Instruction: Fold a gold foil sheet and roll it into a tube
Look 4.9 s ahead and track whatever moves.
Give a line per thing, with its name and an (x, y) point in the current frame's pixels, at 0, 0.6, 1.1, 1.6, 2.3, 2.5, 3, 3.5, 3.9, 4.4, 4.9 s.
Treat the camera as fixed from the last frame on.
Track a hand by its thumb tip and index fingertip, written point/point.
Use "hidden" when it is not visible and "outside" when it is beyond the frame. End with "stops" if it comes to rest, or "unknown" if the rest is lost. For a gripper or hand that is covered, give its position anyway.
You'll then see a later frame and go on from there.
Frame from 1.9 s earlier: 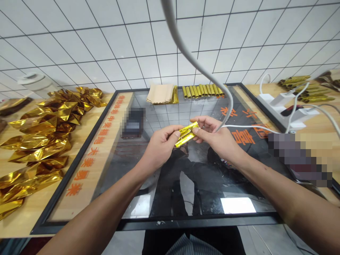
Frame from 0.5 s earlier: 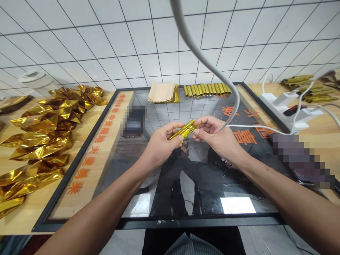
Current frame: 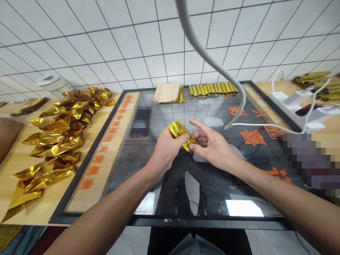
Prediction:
folded gold foil sheet: (182, 135) (192, 133) (189, 124) (189, 124) (192, 124) (190, 127) (188, 130) (188, 132) (189, 132) (190, 132) (193, 130)
left hand: (191, 135)/(184, 134) (187, 128)/(184, 127) (183, 123)/(180, 120) (183, 124)/(180, 120) (191, 133)/(187, 122) (189, 133)/(187, 123) (189, 135)/(192, 126) (189, 136)/(192, 125) (190, 136)/(191, 125) (191, 136)/(191, 125) (188, 127)/(189, 125)
right hand: (189, 145)/(188, 123) (200, 128)/(199, 127) (201, 127)/(202, 121) (200, 131)/(204, 129) (204, 125)/(209, 125) (201, 127)/(205, 126) (194, 140)/(196, 134) (195, 141)/(196, 139) (195, 141)/(199, 140) (194, 140)/(198, 139) (199, 136)/(200, 134)

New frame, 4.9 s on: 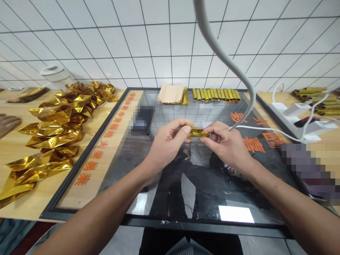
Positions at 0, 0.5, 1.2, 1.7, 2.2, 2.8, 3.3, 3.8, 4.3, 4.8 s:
folded gold foil sheet: (197, 132) (196, 135) (196, 133) (196, 133) (196, 133) (196, 133) (195, 134) (195, 134) (193, 124) (194, 129)
left hand: (193, 129)/(194, 127) (191, 130)/(190, 129) (193, 132)/(192, 130) (194, 133)/(192, 131) (193, 135)/(194, 133) (193, 133)/(193, 131) (193, 133)/(193, 132) (192, 132)/(191, 131) (185, 125)/(184, 123) (190, 134)/(187, 127)
right hand: (201, 138)/(202, 137) (201, 141)/(196, 136) (204, 139)/(198, 135) (205, 138)/(200, 135) (205, 138)/(200, 135) (205, 138)/(200, 135) (204, 140)/(196, 135) (204, 140)/(196, 133) (206, 129)/(210, 123) (203, 133)/(206, 132)

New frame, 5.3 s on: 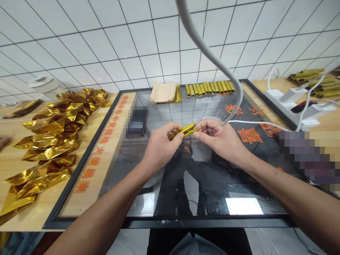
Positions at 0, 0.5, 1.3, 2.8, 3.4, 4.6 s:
left hand: (182, 135)/(185, 133) (184, 135)/(186, 135) (185, 137)/(187, 138) (185, 137)/(188, 139) (185, 140)/(191, 138) (184, 138)/(188, 142)
right hand: (193, 133)/(196, 134) (193, 135)/(195, 134) (193, 136)/(195, 136) (190, 134)/(197, 136) (192, 136)/(196, 138) (191, 139)/(193, 140)

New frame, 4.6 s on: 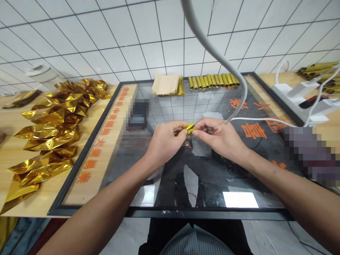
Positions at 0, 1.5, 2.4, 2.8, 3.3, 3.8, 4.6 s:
left hand: (186, 132)/(190, 136) (186, 135)/(194, 137) (186, 132)/(194, 131) (189, 132)/(196, 132) (189, 132)/(193, 131) (190, 132)/(191, 122) (191, 128)/(187, 116)
right hand: (194, 132)/(195, 134) (193, 132)/(198, 135) (192, 131)/(193, 124) (192, 130)/(193, 127) (196, 125)/(198, 126) (195, 127)/(198, 123) (194, 129)/(196, 121)

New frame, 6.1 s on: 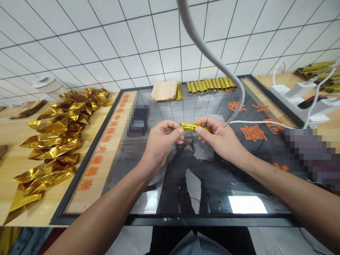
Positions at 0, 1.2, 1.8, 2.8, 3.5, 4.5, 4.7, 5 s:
folded gold foil sheet: (192, 127) (194, 128) (192, 129) (191, 131) (191, 133) stops
left hand: (186, 129)/(180, 130) (188, 133)/(185, 132) (187, 131)/(183, 132) (189, 132)/(182, 133) (189, 134)/(183, 136) (189, 134)/(183, 137) stops
right hand: (194, 128)/(194, 128) (195, 127)/(195, 128) (194, 131)/(192, 131) (194, 133)/(190, 132) (193, 133)/(190, 132) (195, 133)/(193, 135) stops

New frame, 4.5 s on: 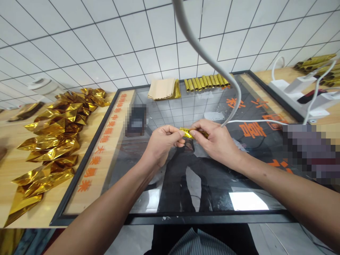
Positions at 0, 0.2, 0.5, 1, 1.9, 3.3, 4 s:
left hand: (187, 133)/(181, 135) (186, 133)/(180, 135) (186, 135)/(180, 137) (187, 133)/(181, 126) (188, 130)/(184, 126) (188, 133)/(190, 126) (186, 131)/(187, 127)
right hand: (193, 132)/(191, 133) (193, 132)/(191, 134) (192, 133)/(190, 135) (192, 134)/(189, 136) (188, 136)/(188, 130) (189, 136)/(189, 128) (192, 129)/(190, 126)

